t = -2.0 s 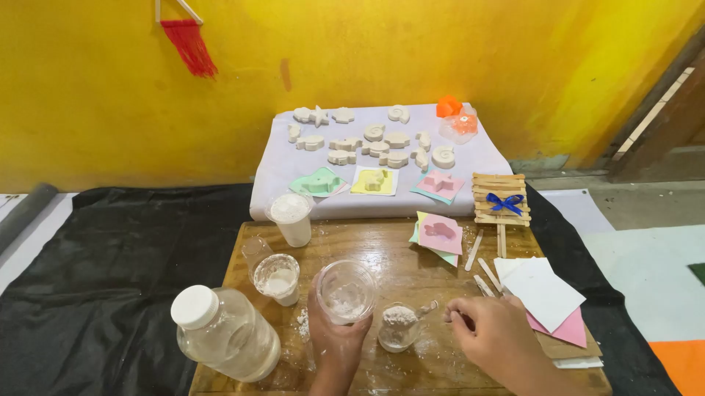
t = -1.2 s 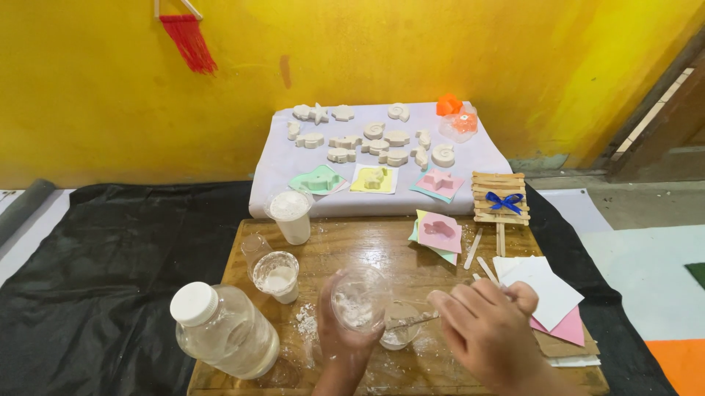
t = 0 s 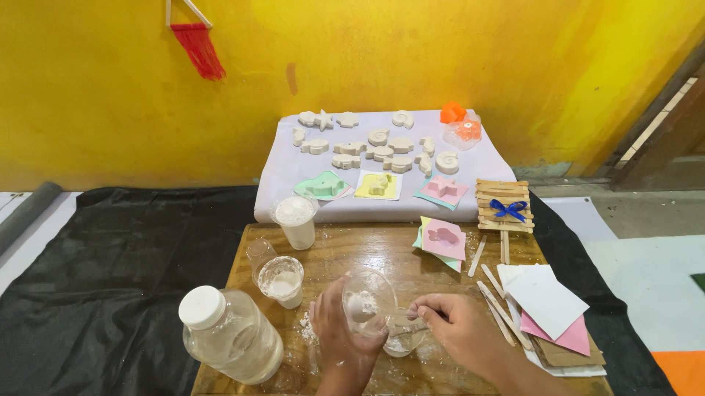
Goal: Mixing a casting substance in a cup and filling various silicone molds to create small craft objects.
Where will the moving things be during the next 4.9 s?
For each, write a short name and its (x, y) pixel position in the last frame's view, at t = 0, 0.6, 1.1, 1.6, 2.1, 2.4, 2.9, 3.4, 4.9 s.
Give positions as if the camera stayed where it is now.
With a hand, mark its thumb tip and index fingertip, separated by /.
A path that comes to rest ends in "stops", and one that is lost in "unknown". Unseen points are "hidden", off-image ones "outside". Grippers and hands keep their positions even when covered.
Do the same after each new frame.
large clear plastic cup: (367, 303) (362, 301) (355, 299) (353, 299) (375, 315) (378, 310) (372, 314) (378, 315) (343, 269)
clear plastic spoon: (381, 306) (385, 306) (420, 320) (414, 324) (391, 328) (393, 323) (396, 314) hidden (420, 322)
left hand: (390, 323)/(349, 279) (380, 319)/(344, 275) (379, 319)/(332, 274) (375, 321)/(331, 275) (389, 322)/(360, 288) (399, 321)/(364, 282) (385, 318)/(351, 288) (385, 318)/(359, 292) (369, 282)/(323, 249)
right hand: (419, 309)/(409, 317) (432, 307)/(420, 314) (471, 318)/(458, 326) (457, 332)/(461, 327) (402, 323)/(413, 337) (403, 328)/(393, 320) (429, 317)/(419, 316) (402, 336)/(391, 324) (466, 329)/(455, 332)

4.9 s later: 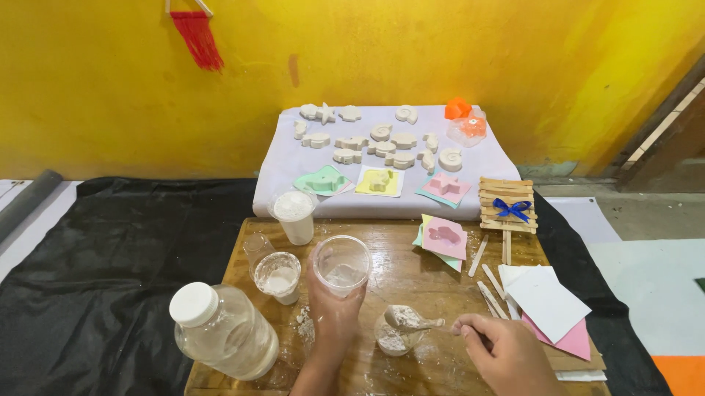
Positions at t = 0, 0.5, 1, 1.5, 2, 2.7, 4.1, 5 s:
clear plastic spoon: (419, 321) (415, 323) (359, 250) (344, 264) (344, 264) (344, 264) (344, 264) hidden
small clear mixing cup: (398, 332) (398, 332) (398, 332) (398, 332) (399, 333) (397, 333) (383, 328) hidden
wooden stirring stick: (424, 326) (424, 326) (424, 326) (424, 326) (405, 323) (403, 335) (407, 328) hidden
left hand: (367, 280)/(321, 246) (366, 273)/(317, 240) (370, 268)/(327, 240) (355, 303)/(312, 279) (418, 351)/(391, 306) (406, 358)/(386, 306) (278, 348)/(200, 333) (274, 342)/(198, 330)
right hand: (465, 330)/(454, 333) (461, 332)/(459, 332) (379, 248)/(365, 244) (428, 356)/(426, 330) (419, 321)/(413, 315) (421, 333)/(404, 322) (192, 324)/(179, 313) (216, 292)/(174, 306)

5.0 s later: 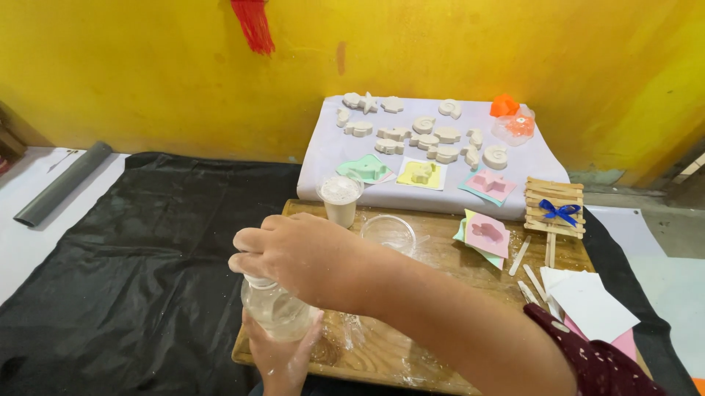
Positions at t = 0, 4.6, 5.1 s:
clear plastic water bottle: (278, 306) (382, 346) (383, 342)
left hand: (321, 317)/(249, 299) (356, 369)/(356, 315) (366, 368)/(355, 314)

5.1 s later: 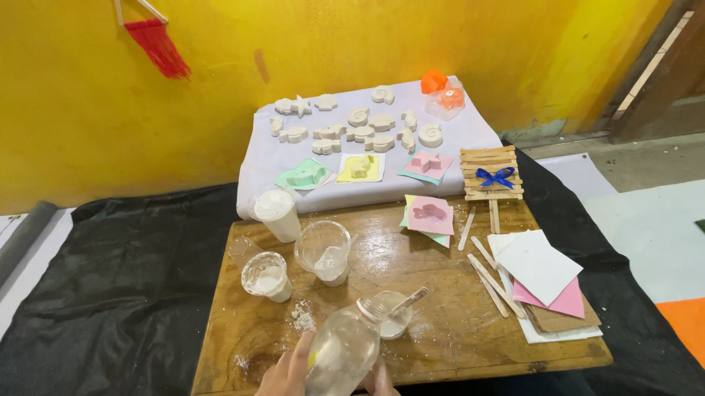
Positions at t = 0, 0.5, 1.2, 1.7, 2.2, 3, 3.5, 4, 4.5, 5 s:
wooden stirring stick: (407, 303) (407, 303) (407, 303) (407, 303) hidden hidden hidden hidden (391, 312) (397, 310)
clear plastic water bottle: (344, 350) (254, 360) (234, 325) (246, 322) stops
white bottle cap: hidden (326, 355) (247, 269) (183, 301) (176, 300) (189, 298) (196, 296) (202, 295) stops
left hand: (330, 380)/(312, 328) (307, 367)/(240, 334) (277, 335)/(193, 326) (285, 331)/(207, 320) (283, 327)/(200, 316) (285, 328)/(202, 313) (285, 328)/(204, 316) (294, 333)/(210, 318) (386, 361)/(338, 319) (417, 335)/(392, 293)
right hand: (344, 362)/(346, 341) (323, 372)/(321, 333) (244, 300)/(240, 275) (195, 319)/(166, 296) (195, 308)/(185, 325) (221, 287)/(195, 314) (214, 302)/(196, 294) (192, 310)/(211, 281) (407, 297)/(423, 280) (425, 297)/(423, 300)

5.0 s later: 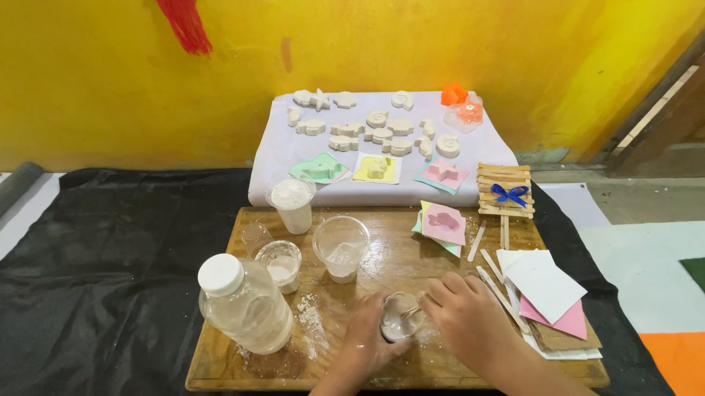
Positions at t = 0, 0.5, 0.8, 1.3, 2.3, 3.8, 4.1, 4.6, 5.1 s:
wooden stirring stick: (413, 312) (390, 312) (400, 322) (390, 312) (401, 315) (407, 329) (405, 326) (401, 322) (395, 323)
left hand: (419, 341)/(395, 296) (410, 341)/(397, 306) (413, 343)/(397, 300) (411, 344)/(396, 310) (412, 346)/(397, 306) (407, 351)/(394, 302) stops
right hand: (433, 303)/(430, 306) (409, 299)/(404, 308) (432, 304)/(415, 315) (417, 303)/(411, 315) (452, 316)/(430, 323) (445, 324)/(420, 327) (423, 308)/(414, 318) (433, 311)/(423, 322) (422, 316)/(411, 323)

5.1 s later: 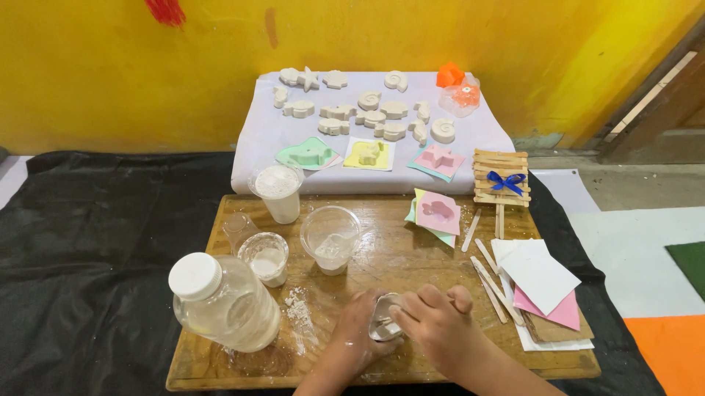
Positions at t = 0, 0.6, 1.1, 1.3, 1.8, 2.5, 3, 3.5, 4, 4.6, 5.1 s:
wooden stirring stick: (387, 320) (392, 321) (392, 309) (399, 325) (398, 313) (402, 322) (400, 313) (395, 304) (387, 307) stops
right hand: (415, 312)/(403, 320) (415, 306)/(409, 322) (431, 308)/(414, 315) (439, 314)/(417, 320) (429, 302)/(420, 317) (442, 320)/(427, 327) (447, 312)/(423, 319) (448, 311)/(415, 310) (426, 305)/(407, 309) (425, 305)/(411, 315) (430, 314)/(407, 317)

